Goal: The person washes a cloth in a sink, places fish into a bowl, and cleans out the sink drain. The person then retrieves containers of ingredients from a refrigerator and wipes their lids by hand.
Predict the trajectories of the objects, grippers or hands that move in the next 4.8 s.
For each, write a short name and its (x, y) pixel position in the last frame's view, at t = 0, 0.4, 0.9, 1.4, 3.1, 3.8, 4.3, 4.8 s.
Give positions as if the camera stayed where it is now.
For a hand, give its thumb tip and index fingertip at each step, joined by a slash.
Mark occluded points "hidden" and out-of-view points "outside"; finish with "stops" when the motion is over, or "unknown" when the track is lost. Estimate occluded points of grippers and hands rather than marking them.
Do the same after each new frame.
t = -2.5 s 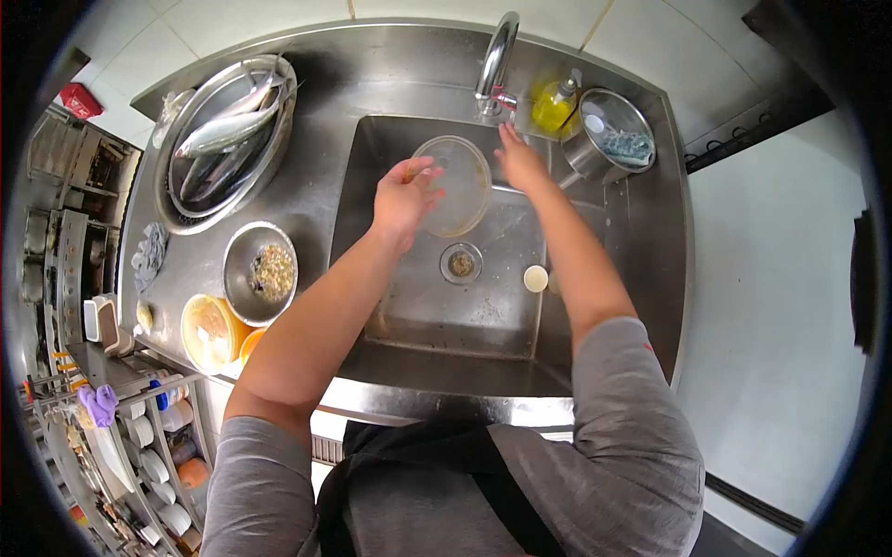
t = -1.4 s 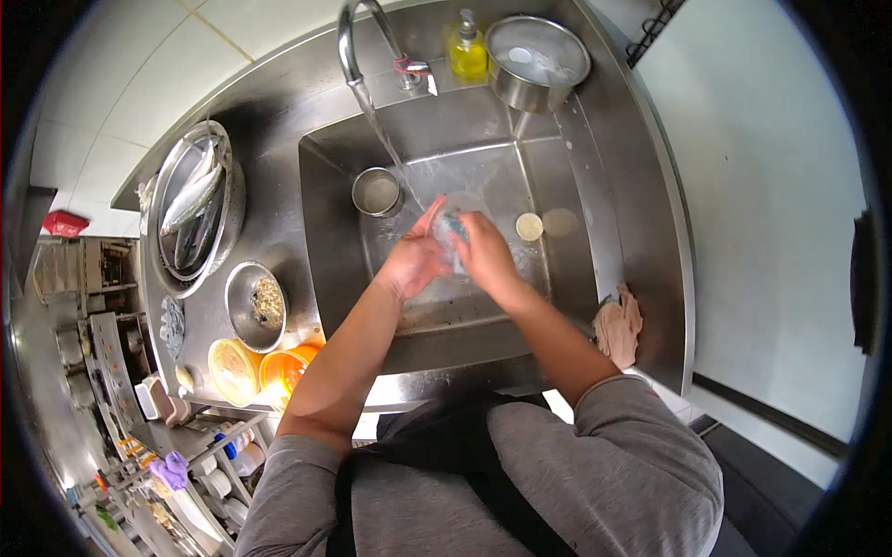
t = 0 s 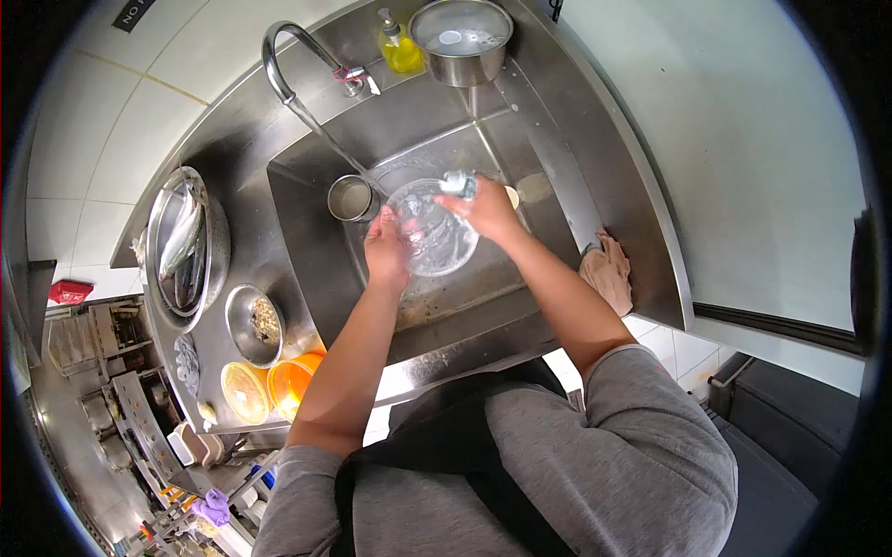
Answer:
clear round plastic lid: (431, 227) (432, 233) (440, 220) (418, 227) (362, 161) (332, 164) (364, 142) (364, 140)
blue-grey scouring pad: (459, 185) (460, 261) (411, 231) (456, 232) (473, 40) stops
left hand: (388, 210)/(405, 205) (412, 232)/(418, 206) (403, 226)/(410, 203) (379, 208)/(401, 203) (334, 126)/(332, 127) (311, 146)/(319, 147) (336, 108)/(367, 117) (322, 134)/(334, 130)
right hand: (442, 196)/(459, 181) (452, 248)/(454, 228) (422, 231)/(422, 202) (436, 234)/(446, 217) (380, 142)/(373, 157) (331, 149)/(330, 117) (346, 175)/(347, 153) (355, 157)/(342, 141)

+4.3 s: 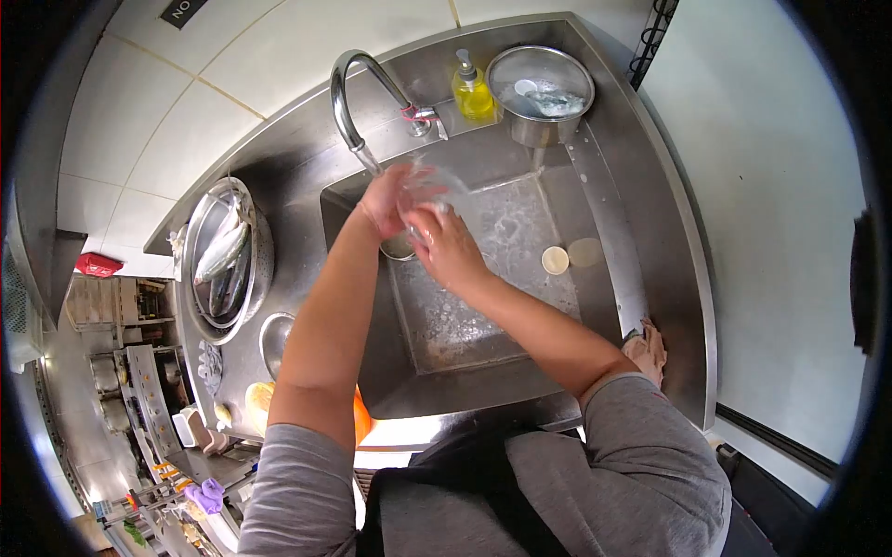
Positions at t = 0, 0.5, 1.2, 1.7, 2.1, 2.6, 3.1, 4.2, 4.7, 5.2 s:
clear round plastic lid: (429, 198) (428, 192) (422, 169) (388, 204) (440, 230) (397, 217) (366, 251) (307, 282) stops
peach cloth: (645, 352) (645, 352) (645, 352) (645, 352) (645, 352) (645, 352) hidden hidden hidden (633, 373)
left hand: (404, 157)/(435, 170) (386, 180)/(398, 176) (366, 179)/(383, 171) (372, 202)/(394, 201) (424, 192)/(416, 197) (369, 226)/(372, 227) (419, 303)/(398, 294) (309, 462)/(323, 442) (309, 465)/(316, 447) (309, 467)/(302, 454)
right hand: (409, 236)/(414, 213) (418, 212)/(407, 193) (384, 174)/(375, 160) (376, 169)/(375, 157) (465, 219)/(457, 224) (391, 186)/(394, 183) (363, 260)/(358, 248) (436, 125)/(443, 134) (425, 123)/(435, 124) (643, 353)/(648, 344)

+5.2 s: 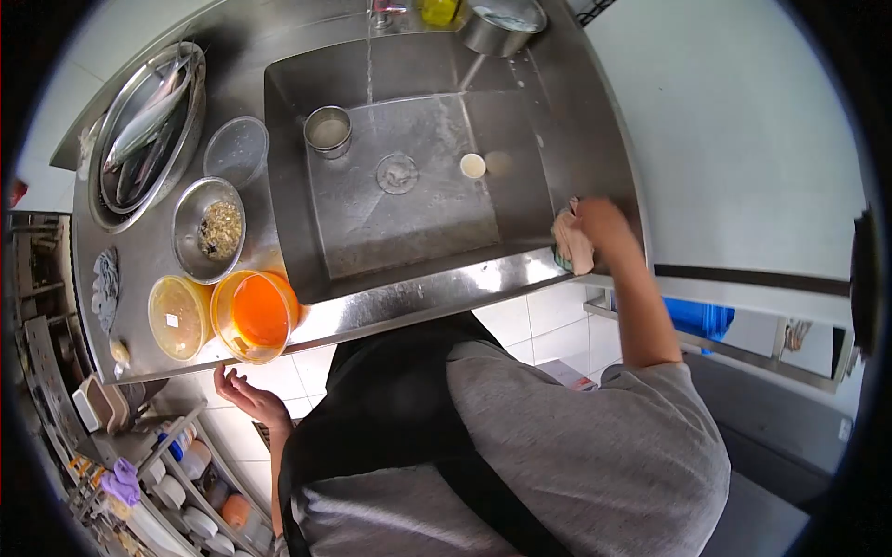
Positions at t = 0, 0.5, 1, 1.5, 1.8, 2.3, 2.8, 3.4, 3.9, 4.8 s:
peach cloth: (573, 238) (616, 306) (620, 325) (632, 331) (696, 364) (415, 357) (238, 544) (234, 534) (268, 355) (213, 348)
plastic tub of orange sauce: (255, 315) (255, 315) (255, 315) (255, 315) (255, 315) (255, 315) (255, 315) (255, 315) (258, 306) (267, 298)
left hand: (232, 379)/(221, 365) (215, 386)/(203, 372) (206, 408)/(196, 395) (207, 402)/(198, 391) (212, 379)/(209, 366) (215, 341)/(211, 322) (282, 425)/(268, 411) (281, 412)/(288, 409) (217, 341)/(215, 323) (213, 308)/(221, 297)
right hand: (579, 222)/(582, 215) (622, 259)/(633, 257) (650, 266)/(652, 261) (690, 274)/(685, 276) (744, 313)/(737, 300) (497, 225)/(483, 217) (293, 406)/(293, 391) (349, 433)/(336, 410) (314, 269)/(305, 256) (277, 284)/(261, 282)

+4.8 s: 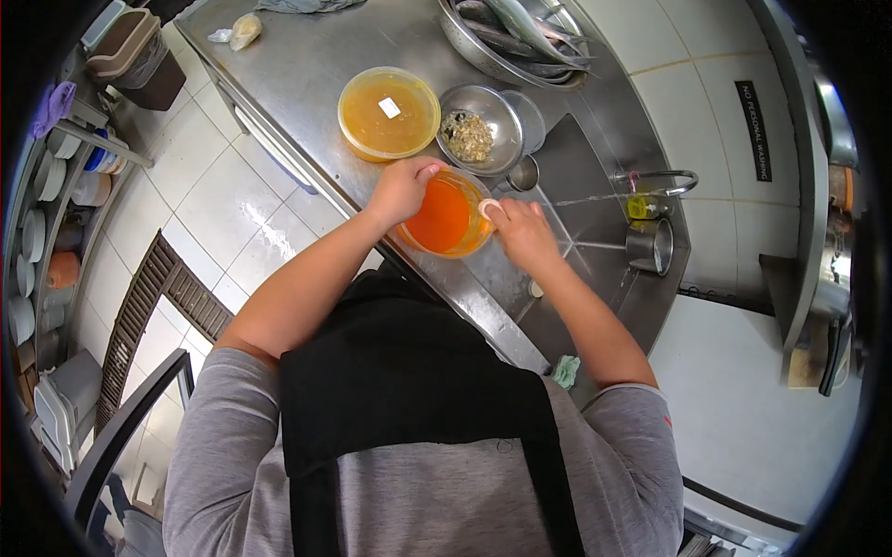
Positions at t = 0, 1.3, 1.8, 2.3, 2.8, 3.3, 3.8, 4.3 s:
peach cloth: (489, 212) (482, 239) (473, 244) (475, 203) (474, 246) (481, 226) (473, 193) (472, 255)
left hand: (435, 166)/(440, 169) (430, 160)/(436, 162) (406, 187)/(409, 177) (454, 175)/(459, 178) (439, 163)/(443, 165) (407, 180)/(410, 165) (458, 178)/(462, 174) (456, 172)/(458, 167)
right hand: (498, 229)/(490, 212) (482, 257)/(481, 237) (483, 253)/(483, 231) (488, 214)/(473, 206) (476, 262)/(473, 247) (492, 226)/(480, 218) (485, 205)/(470, 201) (469, 273)/(471, 256)

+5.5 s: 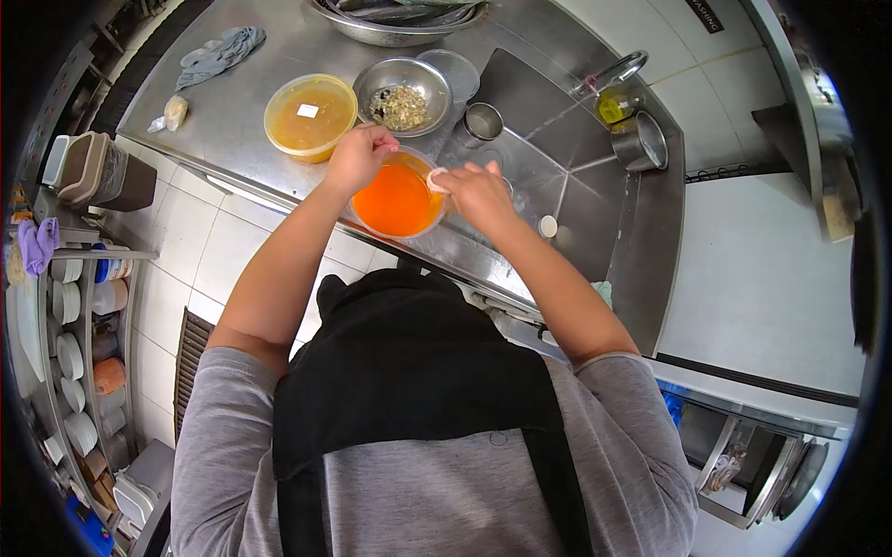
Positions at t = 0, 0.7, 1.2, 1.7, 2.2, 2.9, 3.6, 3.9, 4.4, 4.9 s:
peach cloth: (439, 181) (432, 232) (489, 231) (527, 240) (545, 221) (443, 157) (438, 182) (428, 189) (433, 193) (444, 197)
plastic tub of orange sauce: (397, 192) (402, 182) (401, 182) (401, 182) (401, 182) (400, 182) (387, 164) (386, 167) (388, 176) (395, 182)
left hand: (392, 149)/(391, 145) (386, 143)/(380, 136) (467, 226)/(466, 233) (507, 240)/(516, 231) (537, 262)/(558, 234) (369, 166)/(368, 156) (329, 159)/(347, 148) (348, 178)/(351, 158) (347, 167)/(343, 148) (369, 161)/(365, 146)
right hand: (451, 193)/(437, 185) (453, 230)/(446, 204) (511, 234)/(508, 205) (554, 240)/(551, 220) (544, 218)/(535, 210) (444, 163)/(438, 144) (441, 178)/(441, 162) (423, 199)/(431, 179) (427, 208)/(436, 190) (436, 212)/(444, 193)

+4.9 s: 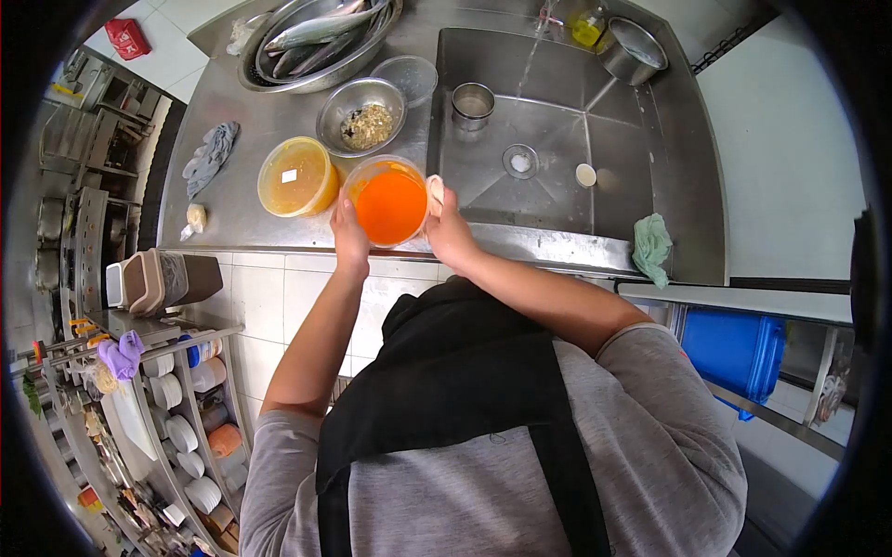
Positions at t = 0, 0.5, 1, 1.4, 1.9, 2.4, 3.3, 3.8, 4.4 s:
clear round plastic lid: (404, 82) (404, 82) (404, 82) (404, 82) (404, 82) (404, 82) (462, 65) (212, 199) (226, 206)
peach cloth: (435, 196) (460, 199) (491, 186) (520, 174) (603, 196) (660, 234) (644, 209) (561, 195) (553, 243)
plastic tub of orange sauce: (386, 202) (408, 199) (439, 172) (324, 201) (224, 229) (232, 212) stops
left hand: (349, 197)/(348, 183) (363, 210)/(367, 200) (384, 165)/(395, 165) (269, 218)/(281, 200) (204, 251)/(211, 244) (277, 156)/(259, 156) (456, 82)/(457, 76) (231, 230)/(227, 222) (250, 205)/(226, 179)
right hand: (432, 214)/(436, 192) (448, 216)/(451, 187) (458, 169)/(430, 165) (547, 169)/(518, 149) (621, 200)/(617, 174) (671, 241)/(674, 218) (660, 213)/(655, 190) (581, 193)/(570, 168) (572, 244)/(564, 217)

